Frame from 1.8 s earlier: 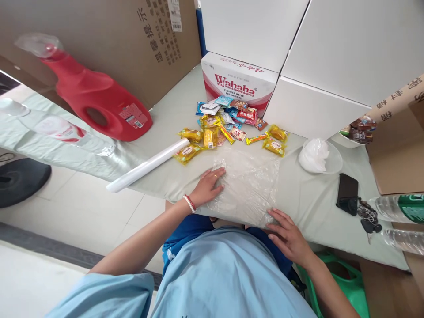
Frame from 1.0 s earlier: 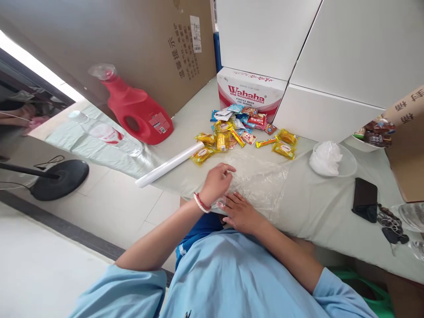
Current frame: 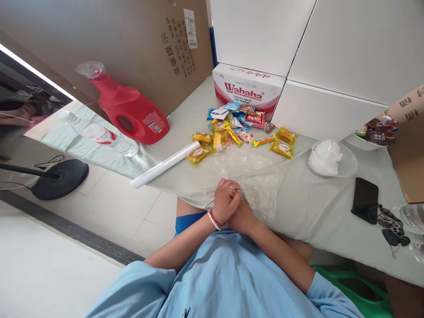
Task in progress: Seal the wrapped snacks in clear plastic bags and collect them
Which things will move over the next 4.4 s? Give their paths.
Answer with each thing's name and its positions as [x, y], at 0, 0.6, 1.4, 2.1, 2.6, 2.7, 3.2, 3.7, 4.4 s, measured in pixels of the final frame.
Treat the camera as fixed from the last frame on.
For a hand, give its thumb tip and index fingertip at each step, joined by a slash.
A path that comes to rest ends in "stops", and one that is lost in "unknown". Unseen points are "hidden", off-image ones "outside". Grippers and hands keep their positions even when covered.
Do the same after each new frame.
pink snack packet: hidden hidden hidden hidden hidden hidden hidden [284, 146] [242, 177]
left hand: [239, 191]/[244, 193] [210, 191]/[214, 190] [235, 184]/[241, 182] [231, 179]/[235, 167] stops
right hand: [223, 211]/[216, 196] [223, 209]/[220, 195] [214, 224]/[211, 208] [270, 212]/[267, 197] [252, 128]/[261, 111] [253, 127]/[260, 112] [251, 128]/[258, 112] [284, 148]/[285, 148] [248, 189]/[245, 184]

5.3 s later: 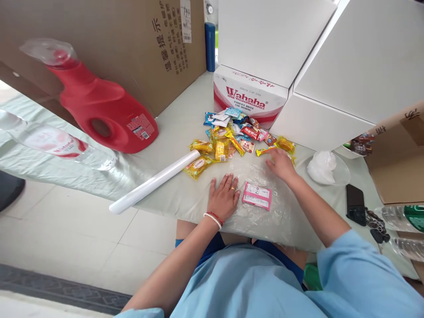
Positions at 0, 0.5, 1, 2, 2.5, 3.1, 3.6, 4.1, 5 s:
clear plastic wrap sheet: [254, 203] [254, 203] [254, 203] [254, 203] [254, 203] [253, 203] [256, 196] [255, 190] [262, 193]
pink snack packet: [265, 136] [265, 136] [262, 128] [255, 195] [259, 190] [257, 196] stops
right hand: [265, 160]/[265, 153] [270, 135]/[269, 134] [255, 138]/[260, 124] [256, 205]/[253, 184] [256, 202]/[257, 179] [270, 243]/[267, 209] [289, 227]/[284, 230] [287, 198]/[285, 200] [262, 174]/[262, 174]

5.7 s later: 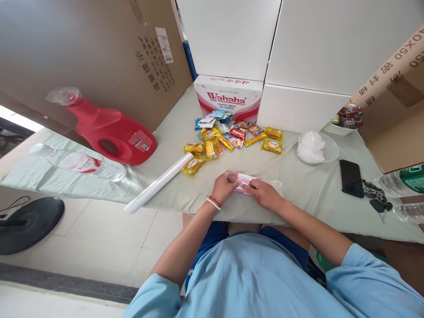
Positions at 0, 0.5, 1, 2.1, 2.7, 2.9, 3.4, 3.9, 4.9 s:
clear plastic wrap sheet: [249, 184] [248, 184] [252, 183] [238, 181] [239, 180] [247, 183] [293, 186] hidden hidden
pink snack packet: [244, 186] [243, 187] hidden hidden hidden hidden [297, 184] hidden hidden
pink snack packet: [244, 182] [243, 183] [247, 181] [235, 181] [237, 181] [246, 182] [297, 185] hidden hidden
left hand: [236, 181]/[235, 177] [228, 176]/[222, 175] [241, 185]/[244, 185] [243, 203]/[249, 193] [237, 186]/[236, 182] [246, 190]/[246, 182] [253, 202]/[264, 194] [231, 192]/[235, 183] [229, 192]/[232, 186]
right hand: [249, 190]/[240, 187] [248, 191]/[243, 191] [250, 193]/[242, 194] [240, 176]/[240, 177] [242, 187]/[238, 182] [254, 185]/[252, 180] [313, 188]/[310, 181] unknown

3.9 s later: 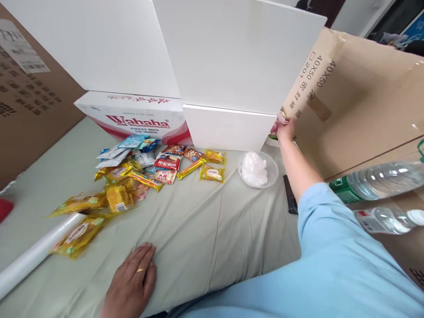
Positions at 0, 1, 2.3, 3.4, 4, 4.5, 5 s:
clear plastic wrap sheet: hidden [259, 165] [184, 274] [171, 273] [178, 268] [187, 271] [188, 278]
left hand: [153, 263]/[157, 247] [150, 265]/[157, 249] [183, 291]/[185, 279] [162, 294]/[163, 288] [173, 286]/[174, 277] [178, 281]/[180, 273] [157, 284]/[159, 276]

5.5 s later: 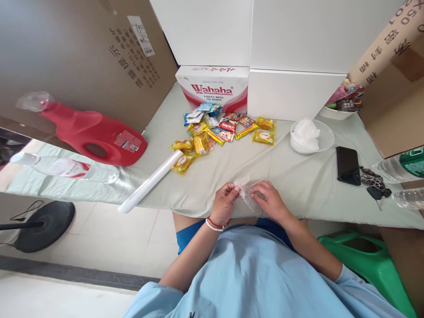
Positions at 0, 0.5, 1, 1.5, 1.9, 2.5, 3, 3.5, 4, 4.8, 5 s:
clear plastic wrap sheet: [246, 192] [258, 193] [259, 184] [261, 184] [246, 186] [233, 190] [228, 187] [237, 177] [234, 180] [242, 180] [244, 182]
left hand: [239, 187]/[237, 189] [236, 187]/[234, 189] [277, 219]/[254, 179] [221, 185]/[221, 185] [221, 181]/[218, 185] [216, 177]/[214, 182] [208, 173]/[208, 176] [213, 177]/[212, 179] [211, 173]/[209, 179] [220, 178]/[218, 173] [237, 189]/[238, 183]
right hand: [252, 194]/[252, 193] [281, 181]/[283, 185] [273, 178]/[274, 181] [317, 170]/[318, 171] [281, 159]/[283, 159] [252, 172]/[248, 174] [245, 178]/[240, 181] [283, 169]/[278, 166] [239, 195]/[230, 197] [239, 213]/[223, 208] [240, 213]/[225, 205]

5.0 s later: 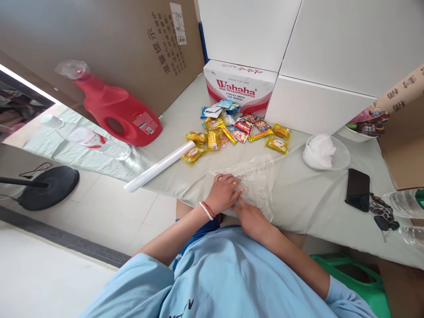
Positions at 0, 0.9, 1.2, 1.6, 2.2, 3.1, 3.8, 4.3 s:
clear plastic wrap sheet: [250, 185] [234, 188] [228, 192] [230, 188] [233, 184] [231, 189] stops
pale peach snack packet: hidden hidden hidden hidden hidden hidden [217, 134] [237, 134]
left hand: [242, 190]/[243, 185] [213, 195]/[207, 195] [205, 197]/[212, 191] [205, 181]/[214, 174] [223, 174]/[223, 162] stops
right hand: [240, 215]/[226, 204] [241, 212]/[232, 209] [234, 195]/[228, 190] [216, 215]/[205, 207] [249, 207]/[244, 195] [239, 140]/[238, 134] [221, 140]/[224, 136] [232, 133]/[237, 136]

